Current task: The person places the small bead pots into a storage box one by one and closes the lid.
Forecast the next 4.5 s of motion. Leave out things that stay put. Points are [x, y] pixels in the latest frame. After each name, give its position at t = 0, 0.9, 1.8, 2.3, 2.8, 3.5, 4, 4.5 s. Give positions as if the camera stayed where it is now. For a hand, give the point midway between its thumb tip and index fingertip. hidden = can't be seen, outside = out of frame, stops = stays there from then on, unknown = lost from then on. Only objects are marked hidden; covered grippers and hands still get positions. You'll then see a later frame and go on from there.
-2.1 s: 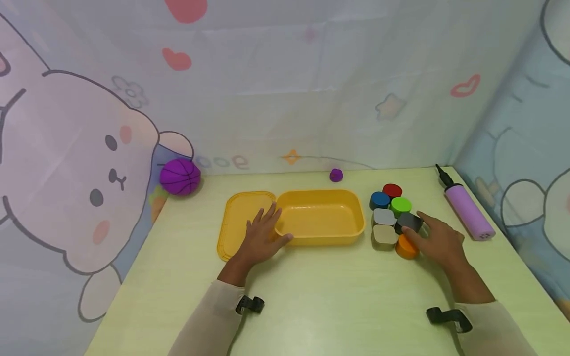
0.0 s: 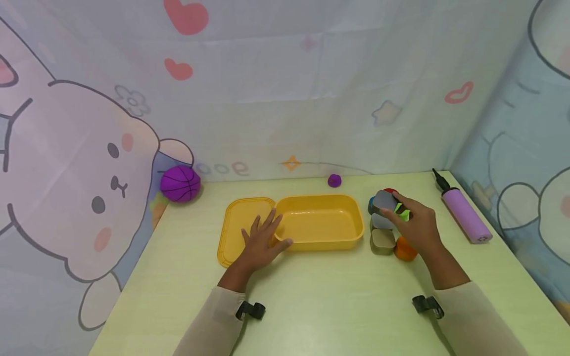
dark grey square bead pot: [384, 203] [330, 208] [299, 217] [292, 217] stops
right hand: [380, 201] [326, 205] [296, 213] [291, 212] [288, 211] [309, 205] [329, 207] [358, 206]

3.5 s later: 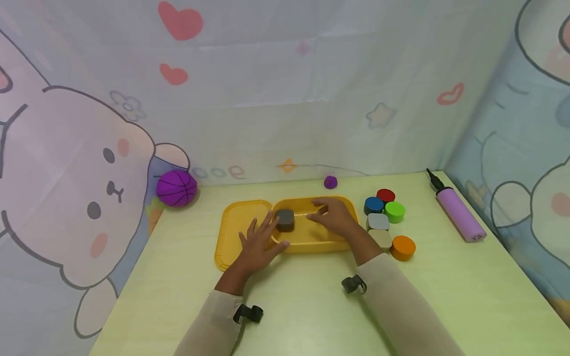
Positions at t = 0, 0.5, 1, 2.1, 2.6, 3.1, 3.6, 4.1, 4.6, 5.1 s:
right hand: [306, 207] [325, 208] [354, 207] [380, 217] [377, 217] [376, 220] [375, 222] [374, 222] [378, 219] [367, 235]

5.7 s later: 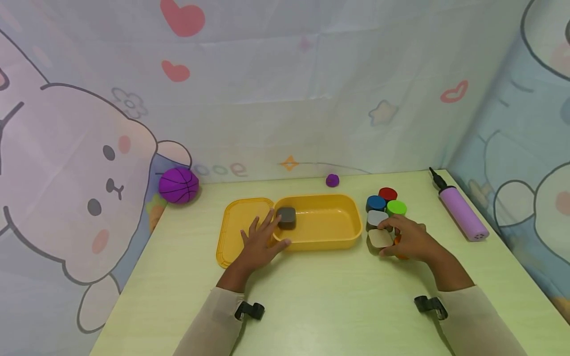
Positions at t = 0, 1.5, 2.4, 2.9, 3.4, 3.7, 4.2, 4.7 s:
beige square bead pot: [379, 241] [358, 211] [318, 216] [305, 225] [300, 229] [295, 230] [286, 231] [286, 230]
right hand: [370, 238] [351, 211] [314, 215] [302, 223] [299, 227] [297, 226] [294, 223] [297, 221]

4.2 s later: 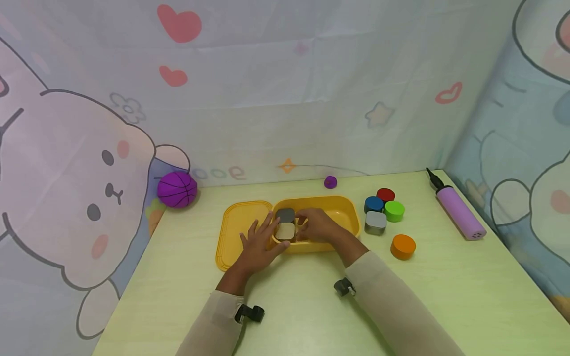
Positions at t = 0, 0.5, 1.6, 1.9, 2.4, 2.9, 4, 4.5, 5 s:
light grey square bead pot: [375, 222] [375, 222] [375, 222] [375, 222] [375, 222] [375, 223] [373, 221] [375, 207] [357, 200]
right hand: [293, 224] [296, 222] [346, 206] [357, 207] [370, 212] [370, 218] [370, 218] [371, 207] [354, 201]

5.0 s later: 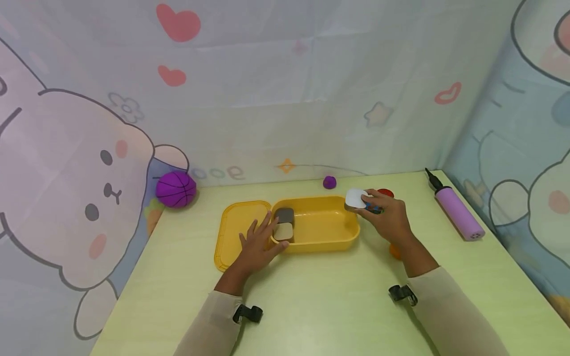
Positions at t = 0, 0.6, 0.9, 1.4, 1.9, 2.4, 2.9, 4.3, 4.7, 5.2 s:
light grey square bead pot: [356, 201] [324, 207] [314, 210] [308, 216] [305, 217] stops
right hand: [353, 201] [322, 206] [313, 209] [307, 214] [305, 216] [303, 217] [318, 204] [392, 231] [396, 240] [395, 242]

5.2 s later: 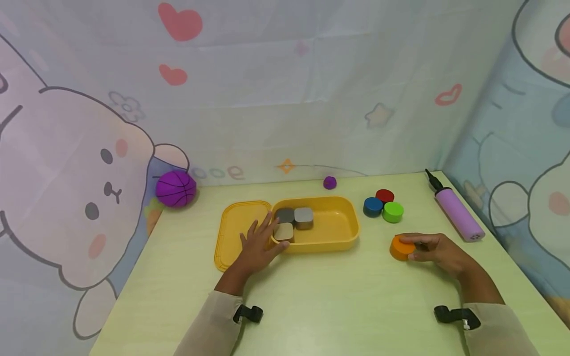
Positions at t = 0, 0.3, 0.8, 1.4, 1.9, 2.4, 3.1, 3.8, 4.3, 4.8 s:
orange round bead pot: [403, 247] [400, 244] [392, 221] [360, 206] [330, 216] [321, 223] [315, 232] [303, 232] stops
right hand: [396, 242] [394, 238] [387, 219] [357, 206] [328, 212] [318, 221] [313, 229] [312, 227] [324, 216] [345, 212]

